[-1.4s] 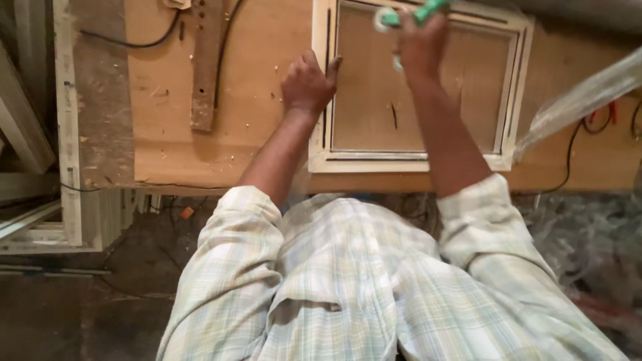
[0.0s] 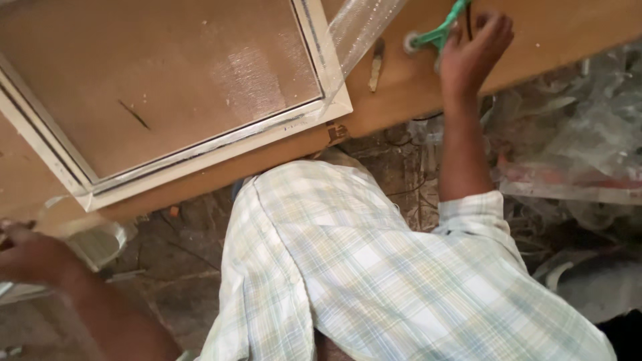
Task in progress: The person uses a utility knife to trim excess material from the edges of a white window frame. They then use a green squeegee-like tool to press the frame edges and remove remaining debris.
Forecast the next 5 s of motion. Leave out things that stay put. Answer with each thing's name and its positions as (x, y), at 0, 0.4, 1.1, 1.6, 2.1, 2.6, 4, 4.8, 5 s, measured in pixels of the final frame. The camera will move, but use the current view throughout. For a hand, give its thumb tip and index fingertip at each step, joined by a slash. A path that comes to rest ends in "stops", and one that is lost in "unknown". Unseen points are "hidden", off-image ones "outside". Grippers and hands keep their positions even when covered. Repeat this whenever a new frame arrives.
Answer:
green roller tool: (439, 33) (445, 66) (445, 66) (445, 66) (445, 66) (445, 66) (445, 66) hidden hidden
white window frame with mesh: (166, 85) (166, 85) (166, 85) (166, 70) (177, 58) (180, 50) (184, 64) (187, 73) (184, 74)
small utility knife: (376, 66) (377, 55) (325, 75) hidden hidden hidden hidden hidden hidden
left hand: outside (140, 196)/(143, 193) (44, 217)/(46, 213) outside outside outside (6, 55)/(20, 49) unknown
right hand: (460, 22)/(470, 22) (375, 56)/(388, 52) (335, 71)/(344, 50) outside outside outside (354, 82)/(361, 82) (348, 112)/(355, 107) (351, 96)/(361, 95)

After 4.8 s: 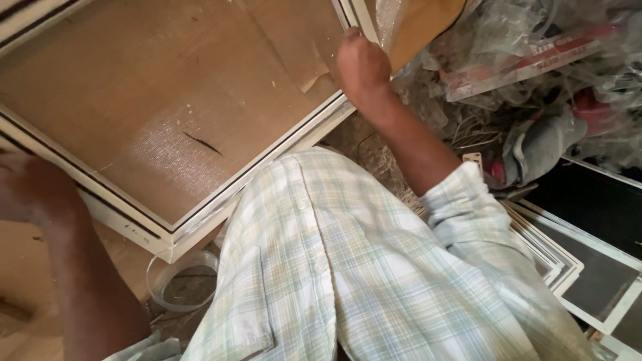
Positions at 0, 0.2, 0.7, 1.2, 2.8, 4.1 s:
white window frame with mesh: (176, 100) (178, 99) (176, 99) (179, 100) (187, 102) (181, 113)
right hand: (354, 48)/(357, 40) (348, 33)/(356, 28) (358, 29)/(363, 28) (358, 39)/(361, 37) (364, 73)/(364, 73) (364, 71)/(364, 69)

